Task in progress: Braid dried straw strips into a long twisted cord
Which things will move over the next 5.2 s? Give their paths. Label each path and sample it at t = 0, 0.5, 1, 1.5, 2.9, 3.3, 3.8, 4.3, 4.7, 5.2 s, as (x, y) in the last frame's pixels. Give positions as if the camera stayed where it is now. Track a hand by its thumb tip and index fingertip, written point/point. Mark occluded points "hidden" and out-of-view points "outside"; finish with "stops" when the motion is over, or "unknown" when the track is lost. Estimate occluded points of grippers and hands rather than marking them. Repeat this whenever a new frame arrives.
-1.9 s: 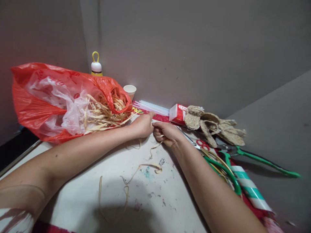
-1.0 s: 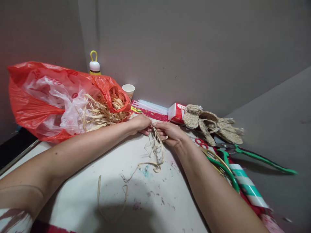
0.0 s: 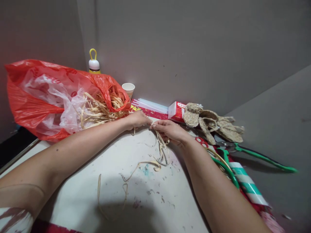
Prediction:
right hand: (150, 126)/(153, 129) (153, 125)/(161, 129) (152, 126)/(159, 129) (150, 128)/(158, 129) (154, 124)/(156, 126) (155, 125)/(153, 126) (155, 123)/(151, 125) (150, 124)/(155, 128) stops

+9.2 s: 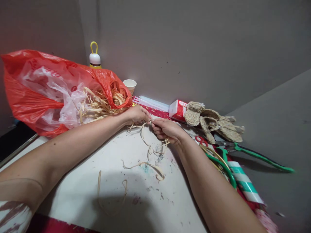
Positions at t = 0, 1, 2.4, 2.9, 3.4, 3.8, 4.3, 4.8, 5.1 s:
single straw strip: (143, 163) (143, 163) (143, 163) (141, 163) (139, 162) (139, 127) (134, 131) hidden hidden
left hand: (149, 121)/(152, 120) (153, 127)/(153, 121) (147, 111)/(152, 114) (163, 181)/(173, 190) (166, 143)/(152, 158) (153, 116)/(148, 122) (154, 120)/(154, 121) stops

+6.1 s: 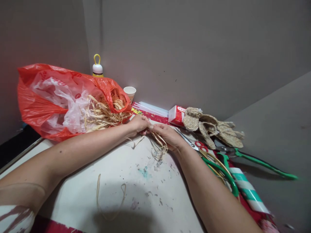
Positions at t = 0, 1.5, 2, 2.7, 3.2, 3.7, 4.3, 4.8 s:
right hand: (149, 128)/(152, 132) (150, 130)/(151, 132) (153, 127)/(152, 132) (152, 128)/(157, 133) (148, 134)/(147, 135) (156, 121)/(156, 124) (150, 126)/(154, 131) (149, 129)/(153, 132)

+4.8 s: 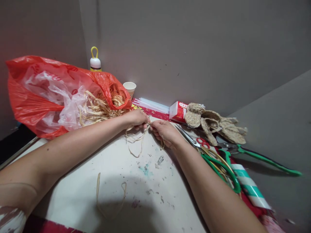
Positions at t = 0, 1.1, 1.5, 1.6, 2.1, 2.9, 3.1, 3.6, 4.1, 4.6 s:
braided bunch of straw strips: (148, 126) (156, 134) (154, 126) (154, 127) (152, 128) (152, 128) (148, 127) (145, 130) (149, 129) (150, 129)
left hand: (148, 123)/(151, 125) (156, 127)/(152, 129) (154, 125)/(151, 128) (154, 125)/(152, 129) (150, 126)/(150, 130) stops
right hand: (150, 126)/(154, 129) (151, 124)/(155, 127) (152, 124)/(155, 127) (152, 125)/(155, 127) (152, 129)/(153, 132) (155, 128)/(154, 133) (151, 130)/(149, 135) (144, 137)/(143, 140) (158, 117)/(161, 124) (150, 130)/(150, 131)

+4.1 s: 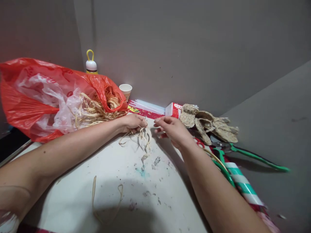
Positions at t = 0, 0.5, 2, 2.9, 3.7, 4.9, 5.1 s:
left hand: (148, 126)/(146, 126) (147, 127)/(145, 129) (146, 127)/(146, 130) (144, 128)/(145, 133) (145, 133)/(148, 134) (146, 129)/(147, 132) (145, 128)/(145, 132)
right hand: (153, 118)/(156, 124) (146, 131)/(146, 132) (145, 129)/(146, 129) (146, 129)/(148, 134) (146, 128)/(154, 132) (147, 127)/(147, 132) (147, 128)/(148, 133)

